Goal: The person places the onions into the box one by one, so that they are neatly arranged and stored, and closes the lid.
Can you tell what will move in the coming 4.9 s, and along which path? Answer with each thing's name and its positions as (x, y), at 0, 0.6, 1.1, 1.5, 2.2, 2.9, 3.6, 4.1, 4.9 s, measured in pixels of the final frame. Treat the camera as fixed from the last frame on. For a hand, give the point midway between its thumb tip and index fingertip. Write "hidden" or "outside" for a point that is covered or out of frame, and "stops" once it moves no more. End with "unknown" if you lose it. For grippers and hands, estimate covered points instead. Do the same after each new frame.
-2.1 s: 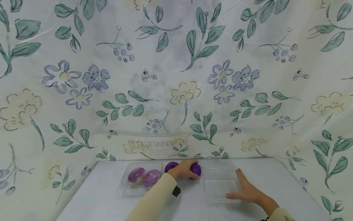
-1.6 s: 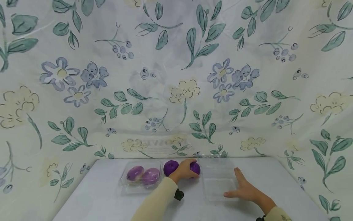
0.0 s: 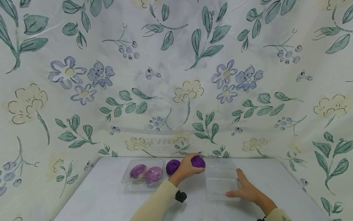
dark purple onion: (202, 165) (206, 165) (218, 169) (223, 175) (230, 181) stops

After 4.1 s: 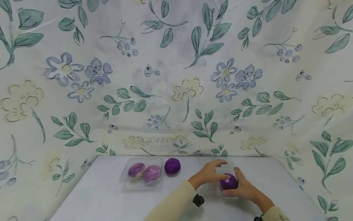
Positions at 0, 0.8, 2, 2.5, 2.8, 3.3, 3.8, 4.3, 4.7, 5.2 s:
dark purple onion: (172, 166) (172, 166) (172, 166) (175, 170) (178, 170) (182, 168) (189, 161) (201, 161) (207, 165) (214, 172)
left hand: (218, 169) (198, 154) (178, 160) (177, 162) (177, 167) (181, 167) (186, 158) (198, 159) (204, 163) (209, 172)

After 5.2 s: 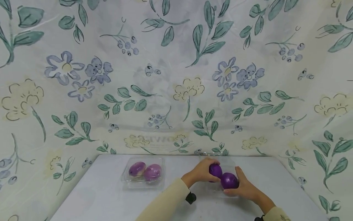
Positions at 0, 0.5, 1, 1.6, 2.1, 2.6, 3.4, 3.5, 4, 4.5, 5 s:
dark purple onion: (215, 172) (215, 176) (213, 178) (211, 179) stops
left hand: (210, 171) (210, 175) (208, 177) (207, 174) (199, 161) (191, 157) (190, 157) (190, 157) (191, 160) stops

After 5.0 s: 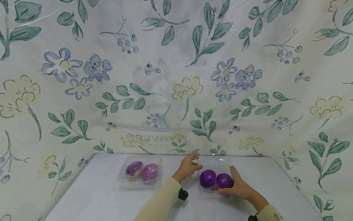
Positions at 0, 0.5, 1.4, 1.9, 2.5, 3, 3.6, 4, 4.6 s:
left hand: (191, 159) (191, 159) (199, 162) (200, 168) (200, 170) (200, 174) (196, 175) (192, 175) (188, 176)
right hand: (216, 176) (216, 176) (216, 176) (216, 177) (216, 176) (216, 177) (224, 178) stops

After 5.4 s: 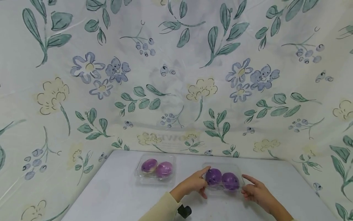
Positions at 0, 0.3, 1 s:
right hand: (233, 179) (232, 177) (222, 173)

